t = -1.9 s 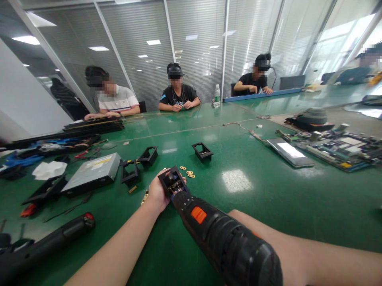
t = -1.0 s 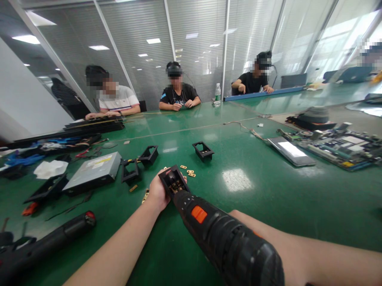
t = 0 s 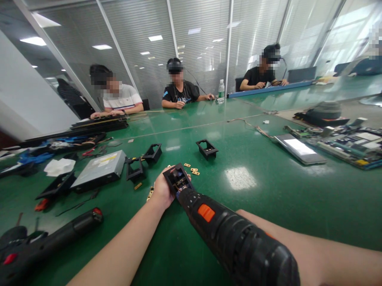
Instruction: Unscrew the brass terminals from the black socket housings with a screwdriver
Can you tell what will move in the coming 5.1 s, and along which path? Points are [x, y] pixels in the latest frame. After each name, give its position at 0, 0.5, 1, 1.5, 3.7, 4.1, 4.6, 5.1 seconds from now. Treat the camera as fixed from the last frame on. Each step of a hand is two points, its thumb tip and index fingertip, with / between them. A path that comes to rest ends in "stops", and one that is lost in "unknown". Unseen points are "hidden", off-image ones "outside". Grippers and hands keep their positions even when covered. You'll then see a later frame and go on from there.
black and orange cordless drill: [236, 239] [236, 240] [235, 240] [234, 241] [232, 244] [232, 243] [232, 244] [241, 218]
right hand: outside/[219, 266] outside/[216, 262] outside/[218, 266] outside/[216, 261] outside/[207, 254] outside/[211, 255] outside/[209, 254] [231, 268]/[210, 217]

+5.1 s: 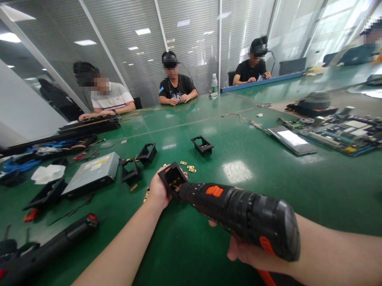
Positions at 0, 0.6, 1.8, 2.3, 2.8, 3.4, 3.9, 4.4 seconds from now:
black and orange cordless drill: [239, 213] [240, 202] [241, 203] [240, 209] [238, 211] stops
right hand: [230, 263]/[208, 215] [226, 237]/[230, 241] [228, 238]/[229, 237] [223, 242]/[224, 239] [221, 245]/[219, 242] [224, 243]/[222, 241] [222, 245]/[220, 239] [222, 246]/[219, 241]

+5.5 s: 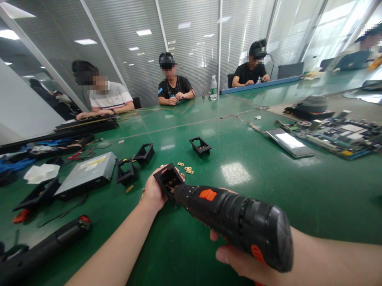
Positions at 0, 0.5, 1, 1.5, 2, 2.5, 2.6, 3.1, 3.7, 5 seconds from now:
black and orange cordless drill: [233, 219] [234, 224] [234, 227] [235, 228] [234, 227] [233, 224] [233, 225] [233, 225] [233, 225] [233, 228]
right hand: [223, 260]/[205, 213] outside/[235, 263] [234, 272]/[213, 236] [235, 275]/[221, 247] [232, 273]/[221, 247] [226, 283]/[227, 257] outside/[227, 259] outside/[225, 258] outside/[226, 256] outside/[217, 278]

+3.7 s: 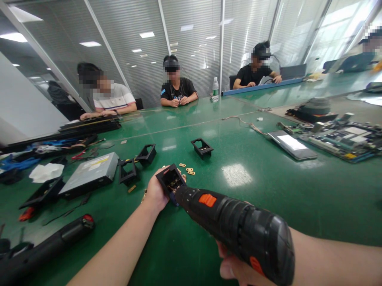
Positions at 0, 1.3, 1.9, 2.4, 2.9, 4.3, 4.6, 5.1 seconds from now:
black and orange cordless drill: [235, 226] [235, 229] [234, 234] [236, 228] [235, 227] [232, 230] [231, 234] [230, 234]
right hand: outside/[228, 256] outside/[219, 278] outside/[245, 280] outside/[231, 269] outside/[233, 276] outside/[233, 271] outside/[227, 272] outside/[237, 269]

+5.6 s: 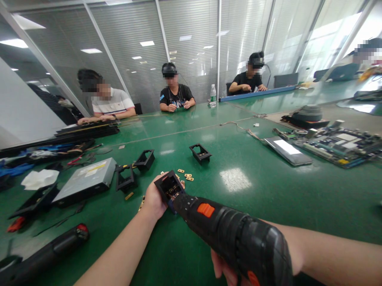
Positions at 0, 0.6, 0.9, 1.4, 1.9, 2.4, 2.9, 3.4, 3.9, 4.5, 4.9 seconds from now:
black and orange cordless drill: [233, 236] [231, 242] stops
right hand: outside/[244, 280] outside/[211, 279] outside/[217, 284] outside/[214, 285] outside/[207, 261] outside/[208, 264] outside/[211, 277] outside/[208, 283] outside/[207, 285] outside outside

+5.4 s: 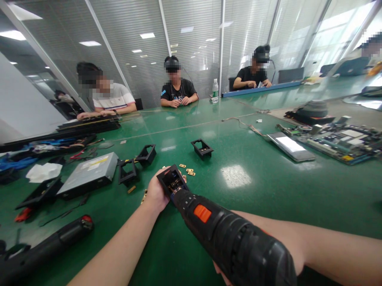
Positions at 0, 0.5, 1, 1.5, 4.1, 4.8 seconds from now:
black and orange cordless drill: [233, 241] [237, 230] [232, 239] hidden [229, 243] hidden
right hand: outside/[221, 274] outside/[234, 274] outside/[235, 281] unknown

